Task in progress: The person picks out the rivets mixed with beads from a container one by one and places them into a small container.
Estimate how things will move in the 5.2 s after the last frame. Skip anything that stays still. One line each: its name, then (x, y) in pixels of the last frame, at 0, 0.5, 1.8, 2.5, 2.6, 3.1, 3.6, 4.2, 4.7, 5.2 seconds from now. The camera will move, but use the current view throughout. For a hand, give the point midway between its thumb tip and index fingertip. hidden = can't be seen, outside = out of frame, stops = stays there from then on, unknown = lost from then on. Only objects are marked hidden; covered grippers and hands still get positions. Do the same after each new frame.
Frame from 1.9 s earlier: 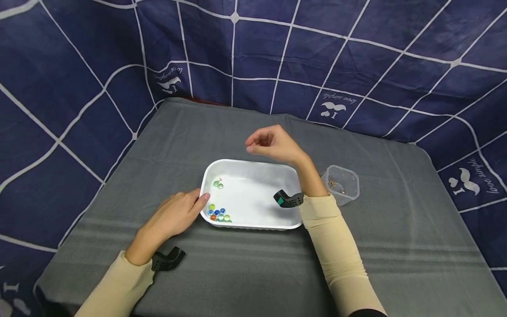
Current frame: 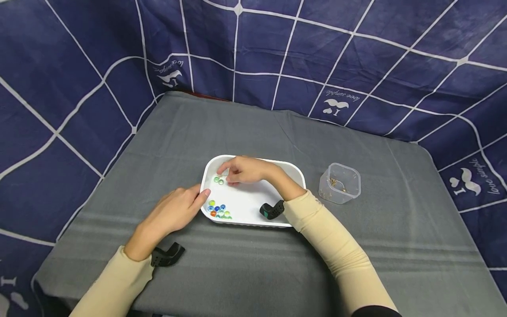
small gold rivet: (221, 176) (221, 176) hidden (222, 182) (221, 183) (222, 183) (224, 180) (225, 179) (229, 175) (238, 171)
right hand: (218, 179) (219, 180) (218, 186) (217, 186) (217, 185) (220, 185) (223, 182) (224, 181) (227, 178) (236, 175)

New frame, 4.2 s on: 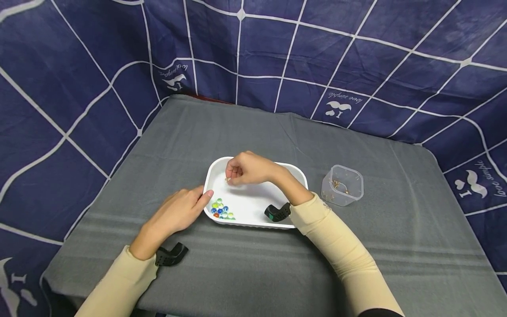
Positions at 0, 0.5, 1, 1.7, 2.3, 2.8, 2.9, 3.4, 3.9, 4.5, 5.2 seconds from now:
small gold rivet: (227, 180) (231, 176) (239, 172) (252, 171) (264, 168) (272, 166) (274, 167) (282, 165) (300, 161) (320, 161) (342, 158)
right hand: (226, 182) (229, 179) (238, 176) (252, 174) (263, 172) (271, 170) (273, 170) (282, 169) (299, 165) (321, 165) (342, 162)

